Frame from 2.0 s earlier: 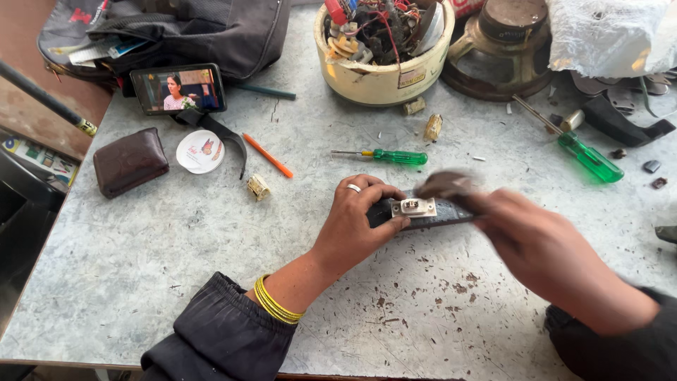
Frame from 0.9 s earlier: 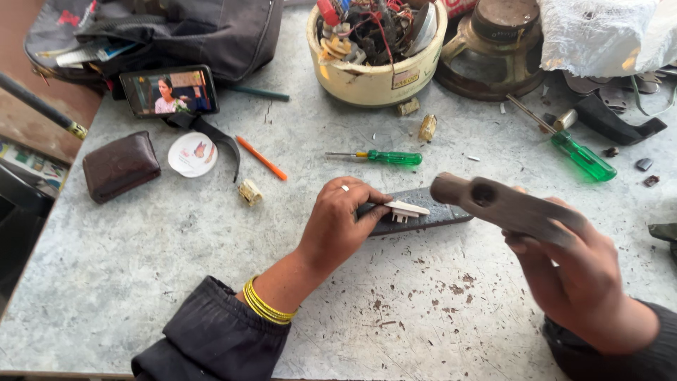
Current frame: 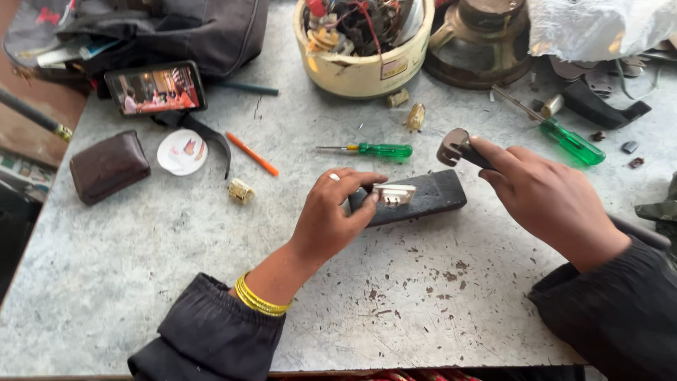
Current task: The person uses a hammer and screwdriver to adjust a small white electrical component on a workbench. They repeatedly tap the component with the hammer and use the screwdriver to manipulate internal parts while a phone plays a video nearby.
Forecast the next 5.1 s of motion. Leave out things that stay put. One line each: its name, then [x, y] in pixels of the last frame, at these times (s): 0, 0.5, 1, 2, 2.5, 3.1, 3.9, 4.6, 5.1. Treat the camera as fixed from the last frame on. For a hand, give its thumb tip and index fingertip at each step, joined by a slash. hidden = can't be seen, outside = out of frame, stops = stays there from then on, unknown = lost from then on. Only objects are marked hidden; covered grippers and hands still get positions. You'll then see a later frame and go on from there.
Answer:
claw hammer with dark handle: [482, 161] [474, 164] [520, 191] stops
white electrical switch: [395, 194] [393, 210] [414, 227] hidden hidden [339, 195] [349, 205] [357, 218] [358, 224]
small green screwdriver with yellow collar: [370, 149] [370, 149] [370, 149] [369, 148] [392, 158] [416, 214] [406, 225] [394, 231] [389, 235]
left hand: [373, 198]/[381, 179] [374, 195]/[391, 185] [405, 223]/[410, 207] [339, 154]/[337, 139] [357, 166]/[349, 157] [321, 156]/[362, 158] [323, 170]/[364, 167] [343, 175]/[359, 190] [331, 177]/[352, 199]
right hand: [484, 178]/[476, 136] [476, 180]/[472, 148] [429, 248]/[415, 213] [429, 243]/[417, 212] [435, 229]/[431, 174] [438, 247]/[414, 197] [439, 261]/[401, 216] [433, 267]/[392, 227] [431, 271]/[387, 232]

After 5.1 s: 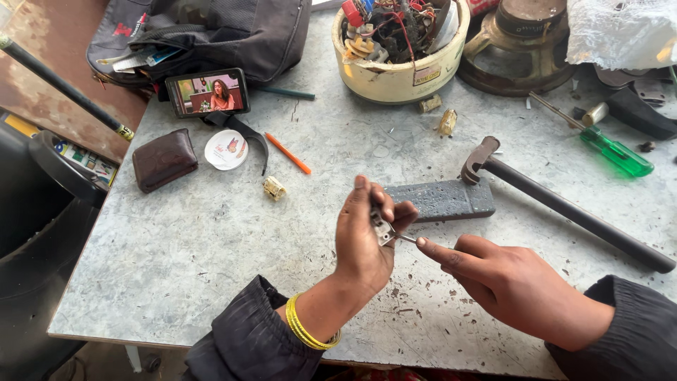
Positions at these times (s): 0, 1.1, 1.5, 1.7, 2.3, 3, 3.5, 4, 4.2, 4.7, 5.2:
white electrical switch: [382, 228] [391, 235] [400, 243] [398, 242] [393, 240] [385, 236] [380, 233] [382, 223] [385, 222] [388, 224] [396, 198]
small green screwdriver with yellow collar: [413, 240] [459, 250] [461, 257] [461, 255] [456, 257] [422, 245] [423, 248] [426, 242] [427, 233] [461, 237] [469, 222]
left hand: [356, 180]/[376, 202] [385, 202]/[417, 203] [399, 210]/[431, 222] [400, 206]/[432, 225] [409, 211]/[435, 219] [379, 186]/[416, 213] [361, 182]/[411, 194] [363, 185]/[403, 188] [369, 185]/[405, 185] [370, 186]/[416, 190] [406, 215]/[403, 165]
right hand: [454, 279]/[410, 237] [469, 281]/[421, 241] [462, 283]/[427, 252] [460, 283]/[428, 252] [460, 284]/[422, 247] [457, 284]/[426, 244] [462, 283]/[436, 246] [465, 278]/[431, 236] [464, 273]/[432, 230] [468, 266]/[444, 210] [466, 249]/[452, 197]

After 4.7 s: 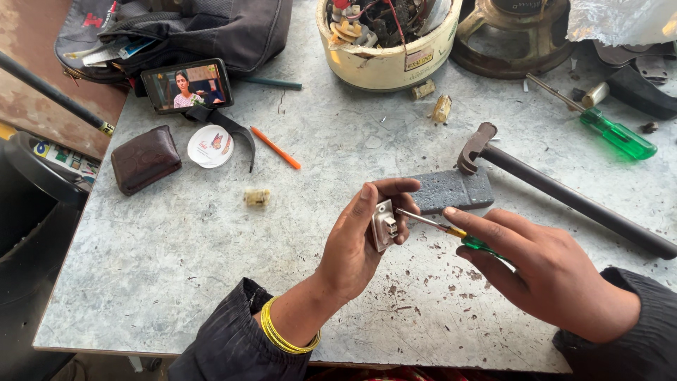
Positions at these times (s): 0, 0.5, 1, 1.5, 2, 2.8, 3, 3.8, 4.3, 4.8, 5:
claw hammer with dark handle: [552, 188] [552, 188] [552, 188] [552, 188] [552, 188] [552, 188] [552, 188] [552, 188] [552, 188] [552, 188] [503, 170]
white electrical switch: [384, 224] [392, 195] [398, 191] [401, 191] [407, 192] [417, 205] [420, 204] [423, 207] [416, 202] [408, 192] [413, 187]
small green screwdriver with yellow collar: [461, 235] [469, 219] [470, 214] [473, 211] [465, 213] [482, 209] [499, 206] [492, 212] [524, 171] [529, 148] [529, 148]
left hand: [364, 185]/[413, 187] [403, 213]/[399, 160] [414, 210]/[397, 171] [405, 197]/[404, 175] [399, 205]/[402, 179] [412, 209]/[409, 191] [408, 204]/[409, 191] [409, 215]/[415, 201] [414, 216]/[404, 208] [412, 205]/[402, 174] [414, 204]/[406, 175]
right hand: [468, 265]/[443, 207] [466, 247]/[452, 193] [471, 240]/[459, 188] [471, 229]/[465, 192] [477, 232]/[463, 200] [502, 217]/[516, 178] [518, 215]/[546, 179] [507, 227]/[527, 193] [532, 170]/[516, 155] [536, 170]/[520, 143] [501, 187]/[503, 147]

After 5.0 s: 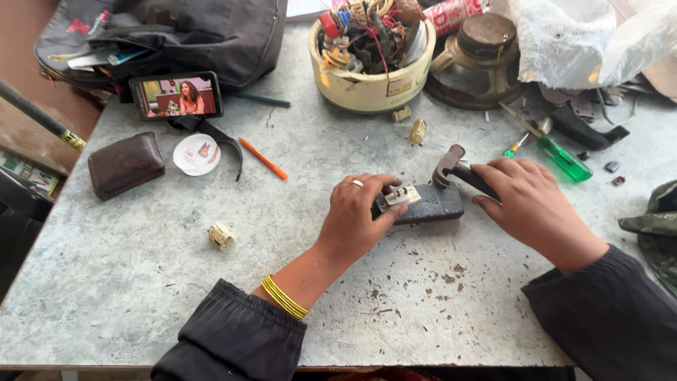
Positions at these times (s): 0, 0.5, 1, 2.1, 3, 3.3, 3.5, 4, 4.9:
claw hammer with dark handle: [478, 183] [487, 176] [465, 180] [574, 163] [468, 180] [473, 180] [467, 189] [457, 192] [455, 195]
left hand: [403, 211]/[396, 185] [403, 223]/[399, 190] [396, 212]/[393, 197] [394, 213]/[391, 204] [398, 214]/[394, 201] [400, 215]/[393, 198] [400, 213]/[395, 198] [399, 211]/[396, 199] [399, 206]/[395, 189]
right hand: [475, 200]/[477, 165] [481, 187]/[483, 168] [476, 191]/[475, 162] [482, 207]/[471, 176] [483, 202]/[488, 167] [485, 201]/[486, 167] [479, 210]/[487, 178] [471, 214]/[475, 176] [467, 221]/[476, 183]

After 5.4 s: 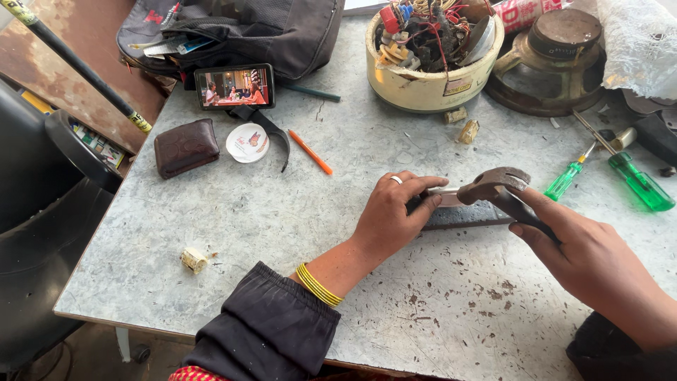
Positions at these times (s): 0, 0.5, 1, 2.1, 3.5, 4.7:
claw hammer with dark handle: [513, 205] [512, 206] [515, 203] [528, 184] [527, 186] [525, 190]
white electrical switch: [445, 196] [445, 196] [446, 194] [445, 188] [440, 191] [458, 219]
left hand: [440, 198]/[445, 184] [449, 217]/[445, 180] [446, 212]/[441, 182] [443, 204]/[436, 178] [438, 200]/[429, 184] [442, 227]/[443, 211]
right hand: [512, 232]/[522, 189] [506, 231]/[517, 191] [514, 229]/[533, 183] [529, 209]/[532, 166] [526, 211]/[528, 168] [522, 212]/[527, 171]

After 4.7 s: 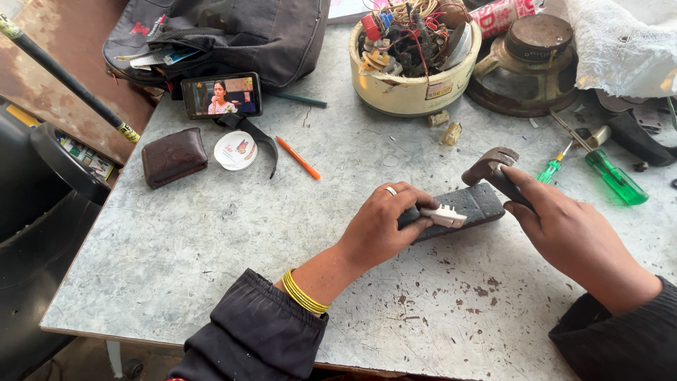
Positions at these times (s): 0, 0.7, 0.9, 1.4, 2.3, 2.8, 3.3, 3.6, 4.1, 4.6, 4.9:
claw hammer with dark handle: [508, 186] [515, 188] [508, 200] [484, 206] [507, 187] [642, 242] outside [645, 285] [616, 283] [616, 282] outside
white electrical switch: [444, 216] [444, 217] [437, 215] [434, 211] [434, 212] [444, 219] [484, 232] [519, 240] [541, 242] stops
left hand: [430, 225]/[430, 208] [438, 227]/[431, 200] [431, 233]/[430, 203] [433, 225]/[419, 202] [433, 228]/[420, 203] [437, 241]/[434, 209] [477, 248]/[473, 224] [510, 253]/[505, 226] [521, 254]/[514, 231] stops
right hand: [506, 208]/[509, 168] [511, 208]/[513, 166] [510, 232]/[511, 183] [498, 238]/[482, 189] [510, 222]/[512, 178] [588, 196]/[597, 168] [660, 296]/[673, 262] [629, 348]/[654, 281] [607, 340]/[614, 304] [621, 343]/[625, 300] outside

